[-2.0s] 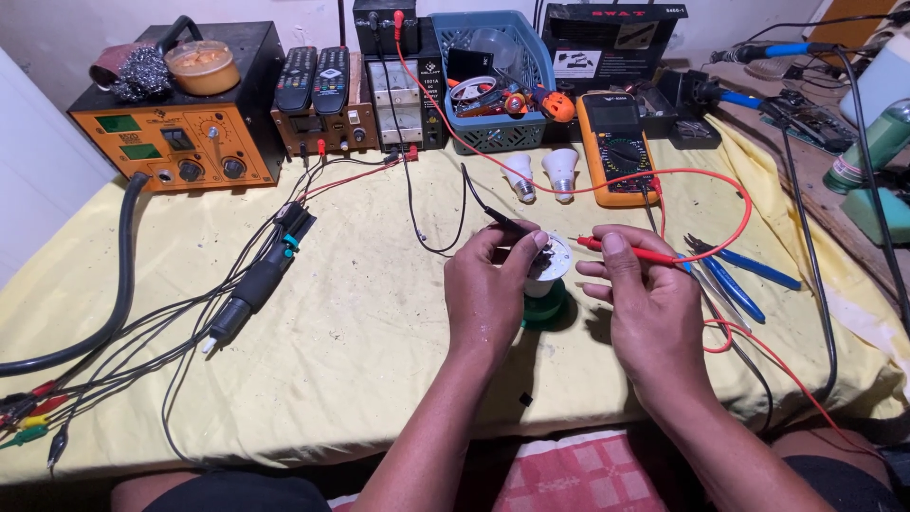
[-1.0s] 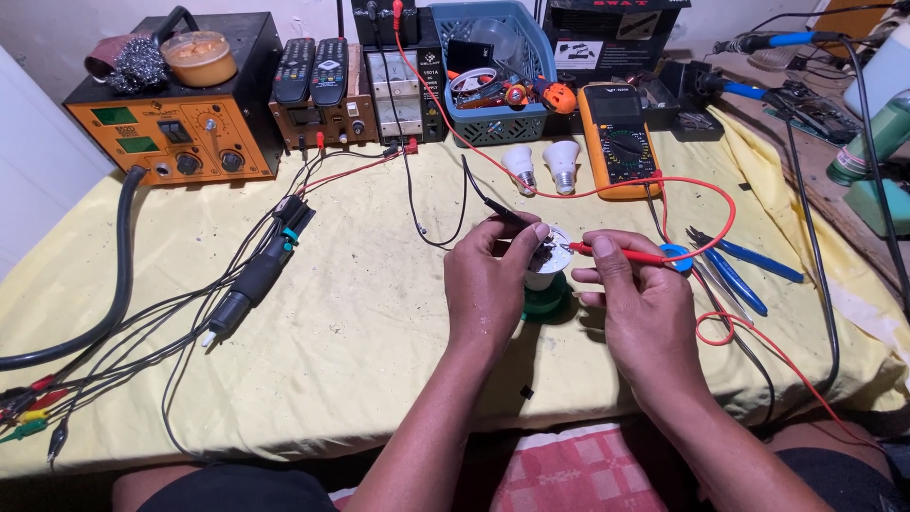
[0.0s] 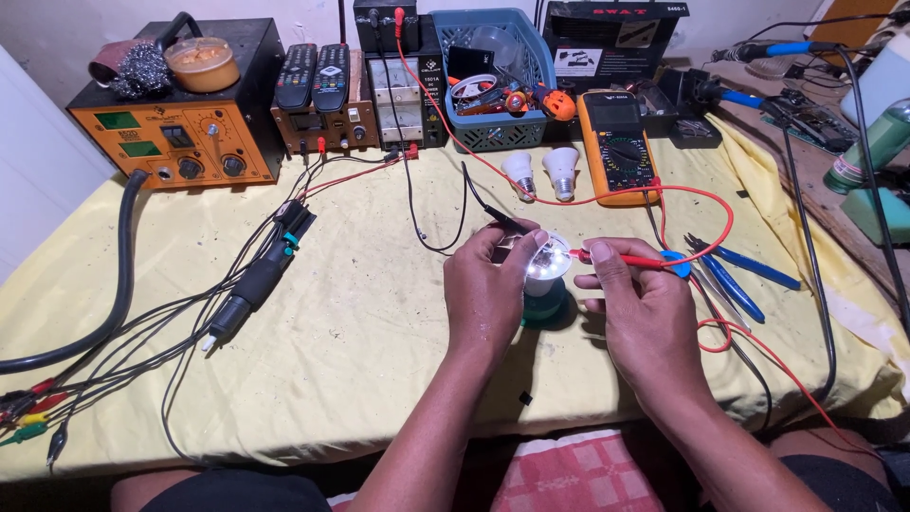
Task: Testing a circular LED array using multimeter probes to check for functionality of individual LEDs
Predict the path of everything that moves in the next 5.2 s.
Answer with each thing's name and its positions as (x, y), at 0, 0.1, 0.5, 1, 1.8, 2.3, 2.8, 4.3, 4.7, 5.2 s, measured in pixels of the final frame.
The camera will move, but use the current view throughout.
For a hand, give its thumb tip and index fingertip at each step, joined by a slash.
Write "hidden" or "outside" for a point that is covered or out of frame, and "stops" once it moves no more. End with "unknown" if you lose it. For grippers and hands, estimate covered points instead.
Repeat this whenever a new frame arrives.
red test probe: (620, 259) (621, 259) (622, 254) (633, 215) (581, 152) (521, 206) (433, 208) (506, 244) stops
black test probe: (510, 223) (511, 223) (511, 221) (499, 189) (544, 243) (596, 200) (660, 178) (616, 262) stops
left hand: (542, 235)/(535, 224) (542, 237)/(536, 225) (540, 234)/(536, 225) (522, 196)/(527, 192) (565, 216)/(563, 221) (513, 262)/(509, 227) (477, 206)/(473, 192) (551, 250)/(543, 239) stops
right hand: (598, 243)/(582, 245) (598, 242)/(582, 244) (600, 240)/(583, 243) (614, 198)/(603, 213) (537, 159)/(550, 208) (575, 138)/(565, 196) (634, 181)/(626, 174) (582, 261)/(582, 244) stops

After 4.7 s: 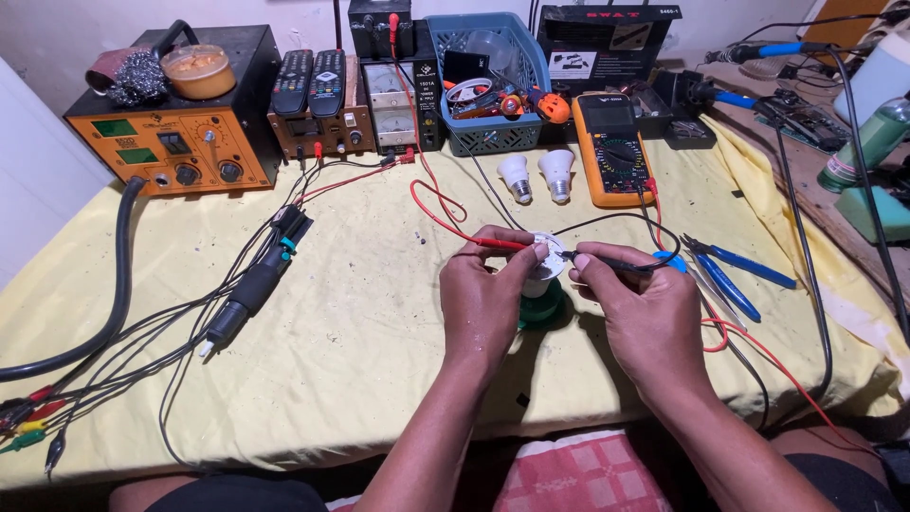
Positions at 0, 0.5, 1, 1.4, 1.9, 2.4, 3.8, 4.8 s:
black test probe: (609, 263) (609, 262) (611, 260) (615, 254) (615, 253) (617, 241) (615, 235) (617, 229)
right hand: (577, 263)/(575, 246) (577, 263)/(574, 246) (580, 258)/(575, 244) (584, 250)/(576, 243) (585, 251)/(577, 244) (588, 241)/(578, 247) (587, 234)/(582, 245) (587, 232)/(581, 243)

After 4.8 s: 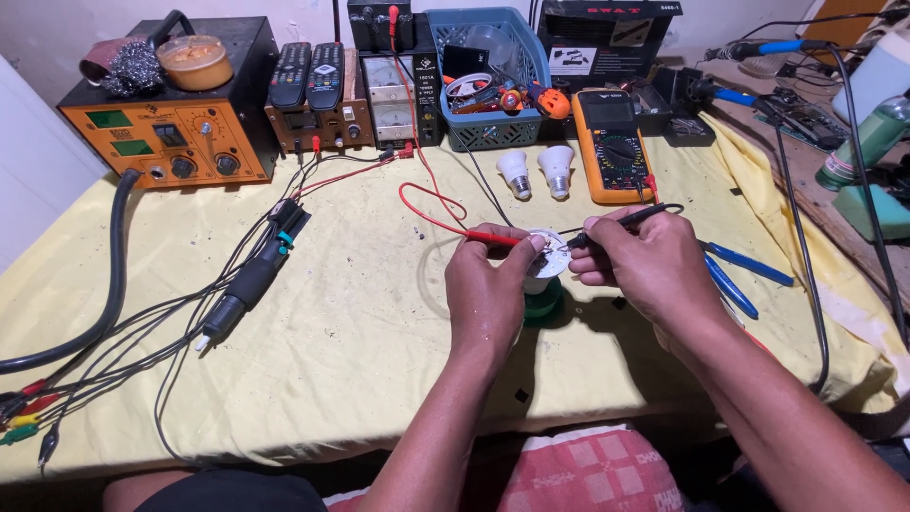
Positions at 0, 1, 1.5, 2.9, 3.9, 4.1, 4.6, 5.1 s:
red test probe: (500, 239) (498, 238) (499, 240) (520, 170) (600, 184) (616, 204) (636, 241) (637, 260)
black test probe: (617, 225) (621, 226) (617, 232) (592, 172) (528, 141) (484, 168) (469, 229) (497, 244)
left hand: (540, 244)/(530, 238) (540, 245)/(532, 238) (542, 243)/(532, 238) (543, 180)/(557, 187) (556, 170)/(563, 171) (525, 195)/(512, 157) (507, 225)/(505, 218) (537, 244)/(531, 225)
right hand: (587, 227)/(581, 238) (597, 217)/(585, 229) (592, 222)/(584, 234) (567, 182)/(582, 173) (626, 92)/(571, 152) (654, 128)/(606, 185) (627, 225)/(607, 229) (609, 256)/(598, 236)

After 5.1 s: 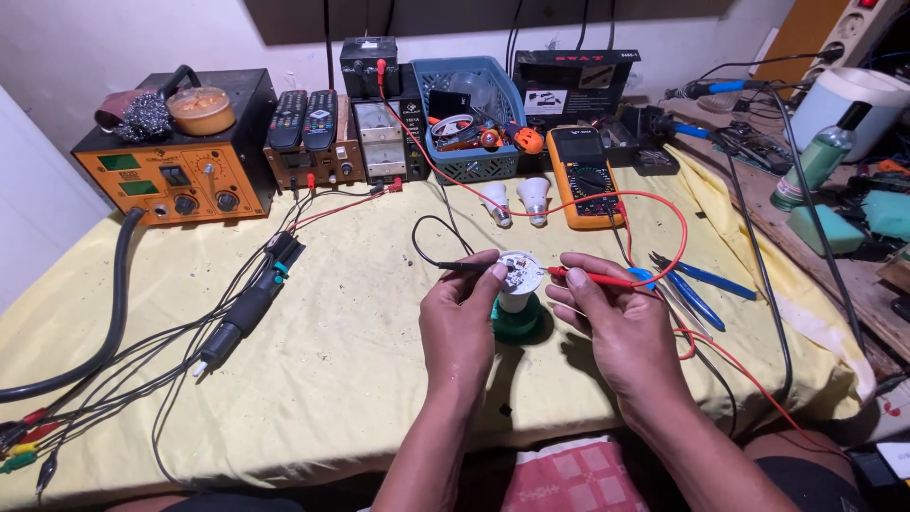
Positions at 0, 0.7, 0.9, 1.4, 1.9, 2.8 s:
black test probe: (469, 267) (488, 269) stops
left hand: (504, 266)/(500, 250) (507, 272)/(513, 263) (505, 274)/(512, 265) (513, 271)/(510, 252) (511, 274)/(509, 254) (516, 272)/(508, 260)
right hand: (567, 274)/(559, 257) (570, 281)/(555, 274) stops

